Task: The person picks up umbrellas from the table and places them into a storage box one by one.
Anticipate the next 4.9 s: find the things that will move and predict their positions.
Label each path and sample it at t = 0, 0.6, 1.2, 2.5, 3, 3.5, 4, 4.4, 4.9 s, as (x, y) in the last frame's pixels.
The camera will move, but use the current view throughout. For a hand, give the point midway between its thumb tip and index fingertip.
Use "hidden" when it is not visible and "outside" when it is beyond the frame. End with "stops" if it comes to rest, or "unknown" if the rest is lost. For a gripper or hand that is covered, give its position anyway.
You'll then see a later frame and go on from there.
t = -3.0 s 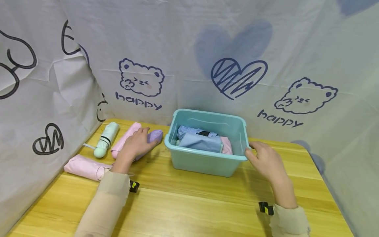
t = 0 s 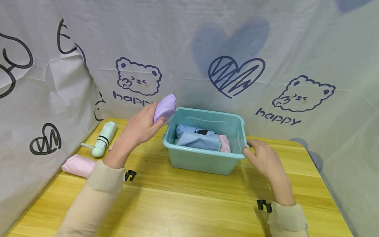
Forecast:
purple folded umbrella: (158, 118) (179, 118) (199, 131) (200, 144) stops
left hand: (162, 112) (184, 114) (200, 130) (208, 143) (206, 145) (202, 145) (202, 141) (192, 131) (166, 123)

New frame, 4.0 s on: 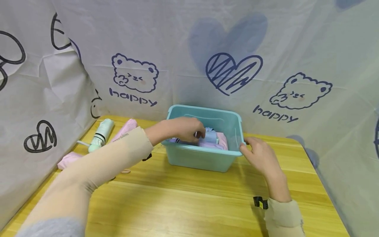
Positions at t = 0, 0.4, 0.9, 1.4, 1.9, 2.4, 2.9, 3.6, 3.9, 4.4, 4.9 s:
pink folded umbrella: (124, 132) (124, 132) (124, 132) (124, 132) (124, 132) (119, 140) (119, 139) (119, 137) (117, 135) (120, 133) (124, 130)
left hand: (199, 139) (189, 129) (163, 120) (138, 113) (129, 116) (129, 132) (127, 135) (128, 134) (129, 130) (133, 126) (140, 121)

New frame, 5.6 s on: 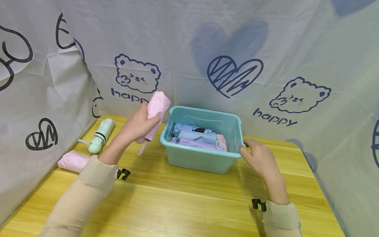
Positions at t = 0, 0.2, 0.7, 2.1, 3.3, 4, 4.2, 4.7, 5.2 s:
pink folded umbrella: (153, 117) (160, 116) (180, 119) (199, 126) (197, 123) stops
left hand: (156, 114) (164, 113) (183, 120) (200, 127) (195, 119) (201, 116) (204, 111) (189, 99) (155, 97)

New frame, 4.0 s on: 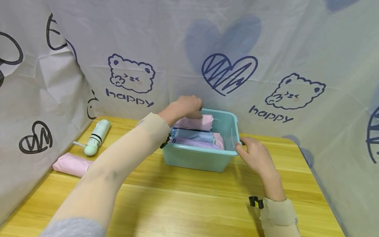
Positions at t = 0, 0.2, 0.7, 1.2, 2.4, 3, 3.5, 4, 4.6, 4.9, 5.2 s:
mint green folded umbrella with black stripes: (98, 137) (98, 137) (98, 137) (98, 137) hidden (98, 136) (97, 136) (100, 135) (109, 124) (113, 120) (117, 116)
left hand: (197, 115) (200, 110) (184, 99) (150, 97) (112, 116) (106, 128) (104, 130) (107, 128) (113, 114) (116, 108) (121, 102)

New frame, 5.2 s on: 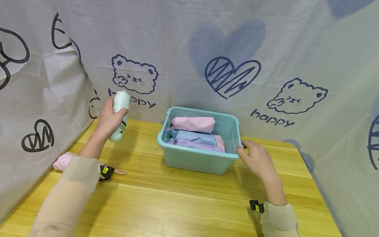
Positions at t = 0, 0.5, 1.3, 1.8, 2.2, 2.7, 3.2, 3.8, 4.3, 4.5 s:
mint green folded umbrella with black stripes: (120, 116) (135, 111) (170, 112) (186, 124) (194, 133) (193, 139) stops
left hand: (124, 103) (141, 98) (178, 109) (194, 123) (201, 131) (201, 138) (201, 140) (197, 127) (173, 125) (156, 124)

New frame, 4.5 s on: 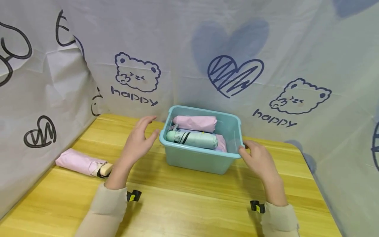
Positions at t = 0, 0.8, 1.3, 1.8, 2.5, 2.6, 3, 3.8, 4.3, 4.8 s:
light pink folded umbrella with beige handle: (84, 164) (84, 164) (85, 164) (92, 163) (105, 154) (108, 152) (123, 141) (154, 118) (176, 110) (194, 114)
left hand: (158, 123) (99, 136) (84, 151) (89, 154) (106, 146) (109, 144) (122, 132) (149, 110) (172, 107) (194, 112)

